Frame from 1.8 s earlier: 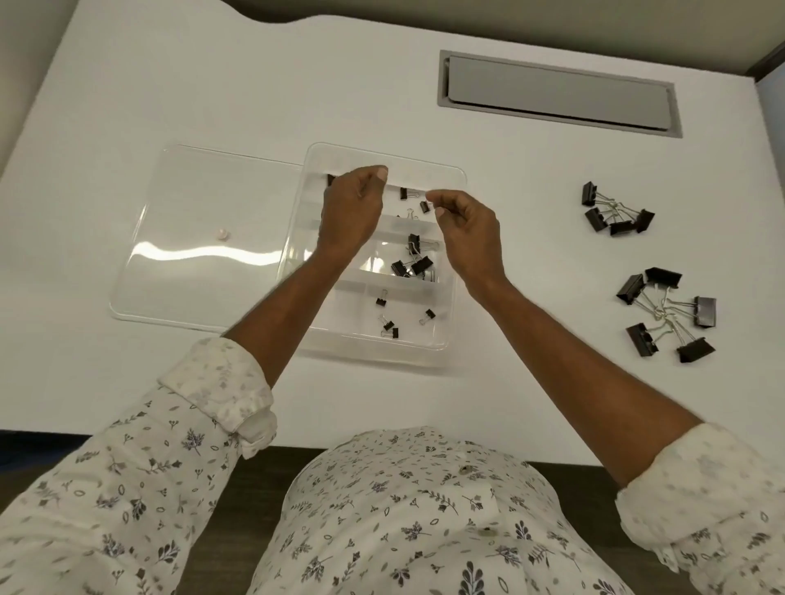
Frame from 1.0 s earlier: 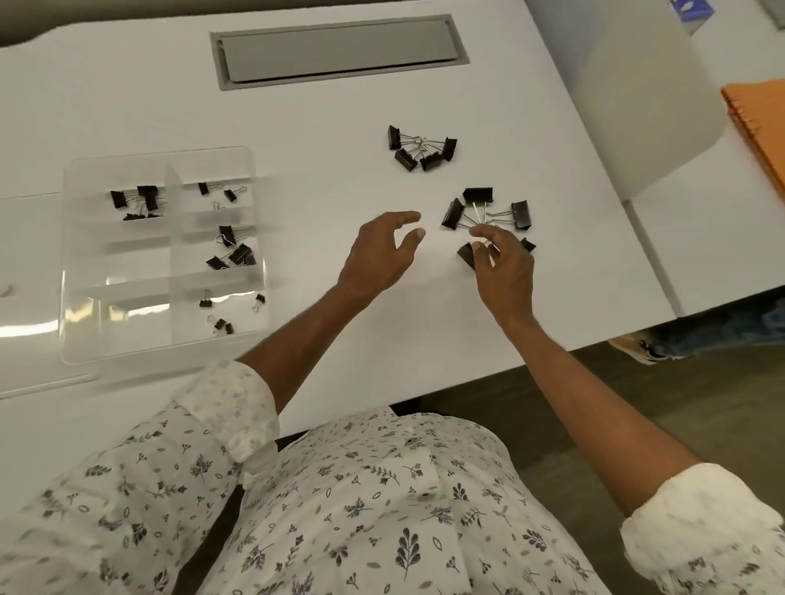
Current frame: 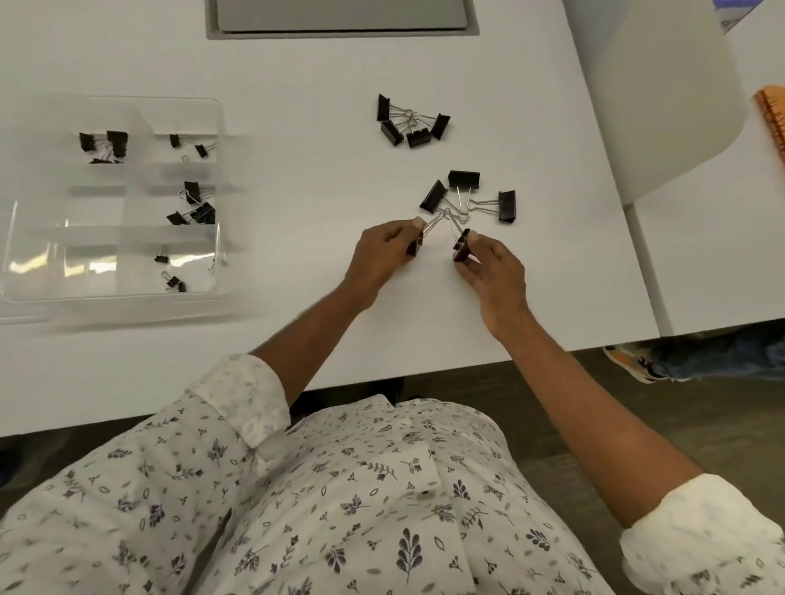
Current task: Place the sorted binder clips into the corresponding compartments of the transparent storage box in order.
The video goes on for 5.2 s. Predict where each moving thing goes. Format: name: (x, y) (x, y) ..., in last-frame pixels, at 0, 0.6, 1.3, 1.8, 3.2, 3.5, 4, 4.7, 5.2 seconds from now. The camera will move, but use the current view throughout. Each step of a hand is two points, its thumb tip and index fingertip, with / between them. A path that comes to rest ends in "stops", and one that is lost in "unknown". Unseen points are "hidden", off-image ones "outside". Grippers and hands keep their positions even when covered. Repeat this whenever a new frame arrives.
large black binder clip: (415, 244) (258, 189) (74, 201) (85, 215) stops
large black binder clip: (462, 245) (341, 215) (122, 188) (115, 199) stops
large black binder clip: (434, 196) (434, 196) (434, 196) (434, 196) (440, 201) (425, 206) (380, 223) (362, 229) (342, 218)
large black binder clip: (507, 206) (507, 206) (507, 206) (507, 206) (503, 212) (504, 220) (466, 193) (455, 190) (419, 198)
large black binder clip: (464, 180) (464, 180) (464, 180) (464, 180) (464, 180) (464, 180) (454, 175) (453, 180) (429, 201)
left hand: (420, 220)/(424, 239) (238, 170)/(259, 177) (77, 221)/(50, 154) (64, 195)/(61, 156) (442, 220)/(450, 184) (420, 229)/(428, 206) (387, 232)/(386, 221) (375, 240)/(366, 218) (336, 200)/(344, 200)
right hand: (471, 237)/(465, 241) (342, 206)/(337, 208) (89, 198)/(88, 179) (126, 180)/(120, 168) (502, 228)/(500, 201) (498, 235)/(500, 204) (462, 208)/(457, 168) (450, 198)/(461, 180) (419, 171)/(407, 184)

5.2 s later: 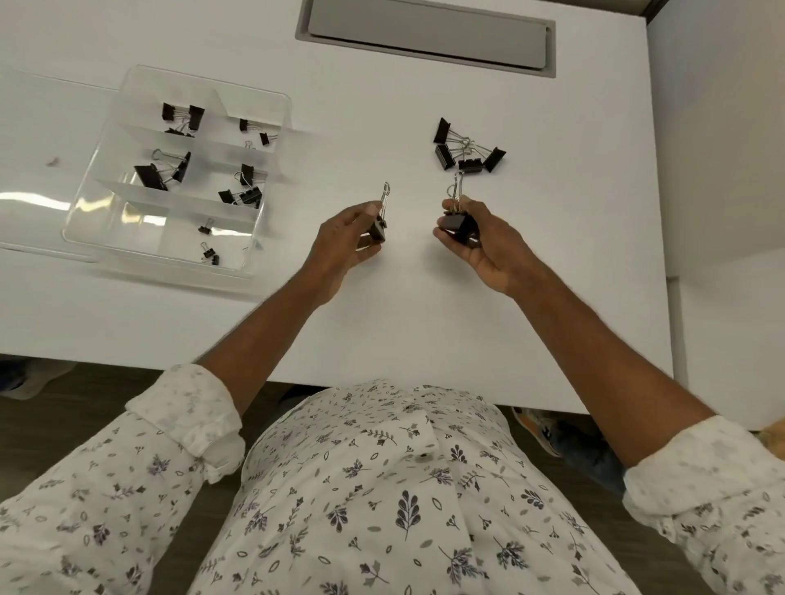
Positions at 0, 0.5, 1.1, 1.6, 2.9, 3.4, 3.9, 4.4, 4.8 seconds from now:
large black binder clip: (378, 228) (250, 180) (118, 164) (117, 156) (130, 151) (135, 155) stops
large black binder clip: (456, 226) (337, 196) (157, 165) (157, 166) (181, 166) (181, 166) (181, 166) hidden hidden
large black binder clip: (465, 231) (355, 208) (176, 174) (167, 177) hidden hidden hidden hidden hidden
medium black binder clip: (470, 166) (470, 166) (470, 166) (470, 166) (470, 166) (470, 166) (470, 166) (461, 176) (461, 196)
left hand: (375, 211)/(383, 212) (231, 164)/(250, 168) (127, 166)/(126, 138) (94, 166)/(108, 140) (139, 180)/(160, 173) (222, 171)/(237, 143) (362, 192)/(371, 163) (428, 191)/(435, 160) (441, 191)/(446, 166)
right hand: (461, 201)/(447, 210) (344, 168)/(324, 185) (127, 120)/(161, 162) (156, 139)/(167, 139) (219, 193)/(188, 158) (323, 194)/(340, 170) (441, 202)/(458, 179) (464, 201)/(466, 177) (499, 185)/(495, 163)

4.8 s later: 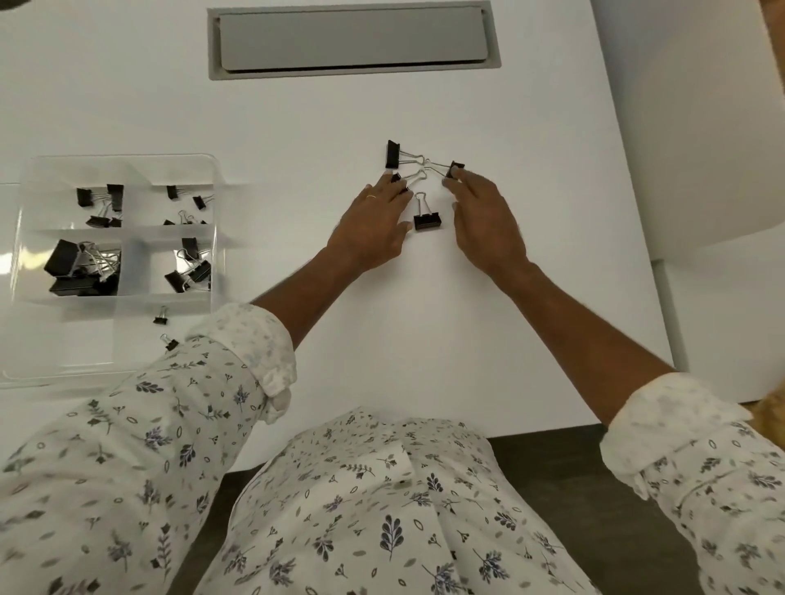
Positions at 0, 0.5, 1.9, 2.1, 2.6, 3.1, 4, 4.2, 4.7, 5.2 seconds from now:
medium black binder clip: (399, 183) (380, 229) (241, 257) (147, 292) (8, 360) (8, 375) hidden hidden hidden hidden
medium black binder clip: (427, 221) (427, 221) (326, 251) (242, 274) (90, 322) (97, 324) stops
medium black binder clip: (455, 171) (469, 199) (336, 251) (249, 274) (99, 324) hidden hidden hidden hidden hidden
medium black binder clip: (392, 155) (392, 155) (392, 155) (392, 155) (392, 155) (392, 155) (392, 155) (392, 154) (358, 205) (174, 285)
left hand: (405, 224)/(404, 194) (380, 240)/(383, 227) (213, 254)/(238, 246) (111, 290)/(129, 274) (24, 361)/outside (27, 376)/(19, 342) (166, 424)/(114, 415) (159, 418)/(112, 409) (149, 412)/(100, 404) (148, 410)/(99, 399)
right hand: (464, 207)/(455, 182) (462, 209)/(473, 204) (313, 245)/(311, 246) (213, 274)/(216, 274) (30, 318)/(52, 317) (101, 321)/(82, 318) (374, 224)/(378, 193) (380, 196)/(387, 155) (350, 228)/(343, 215) (160, 312)/(150, 292)

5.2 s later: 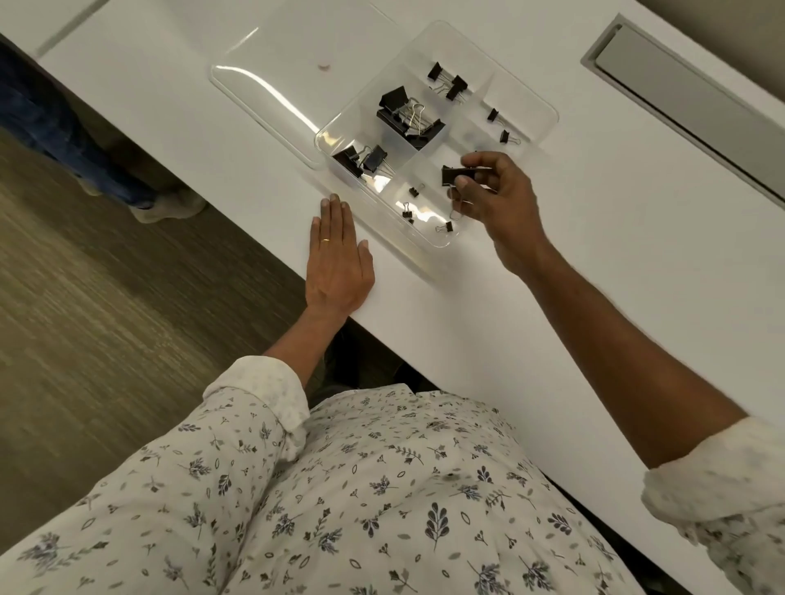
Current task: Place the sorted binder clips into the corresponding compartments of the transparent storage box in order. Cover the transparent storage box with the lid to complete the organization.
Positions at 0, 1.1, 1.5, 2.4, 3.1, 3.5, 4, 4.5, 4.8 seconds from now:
medium black binder clip: (457, 177) (413, 169) (398, 167) stops
transparent plastic lid: (320, 70) (320, 70) (320, 70) outside (429, 131) (440, 133) (435, 130) (439, 122) (440, 138)
left hand: (358, 241)/(336, 207) (291, 171)/(261, 137) (256, 76)/(234, 44) outside (384, 161)/(402, 123) (394, 150)/(419, 117) (385, 151)/(405, 108) (402, 124)/(413, 83) (461, 73)/(470, 28)
right hand: (462, 186)/(465, 168) (339, 160)/(345, 132) (257, 81)/(294, 60) outside (437, 208)/(471, 224) (419, 245)/(452, 233) (422, 229)/(449, 214) (440, 199)/(476, 179) (478, 114)/(540, 104)

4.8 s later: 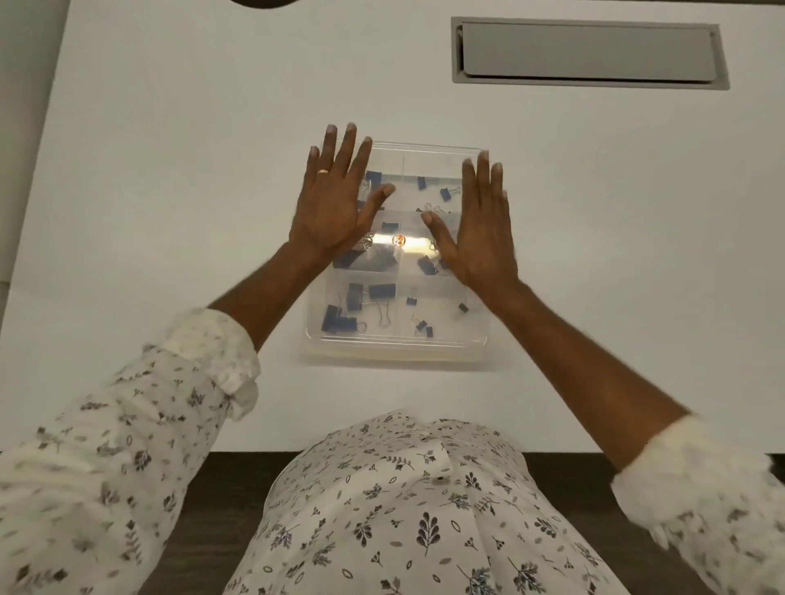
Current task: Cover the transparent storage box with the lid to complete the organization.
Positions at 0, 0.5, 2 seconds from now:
left hand: (387, 187)/(363, 139) (390, 178)/(364, 142) (406, 302)/(386, 244)
right hand: (429, 212)/(472, 165) (421, 183)/(458, 138) (426, 309)/(454, 252)

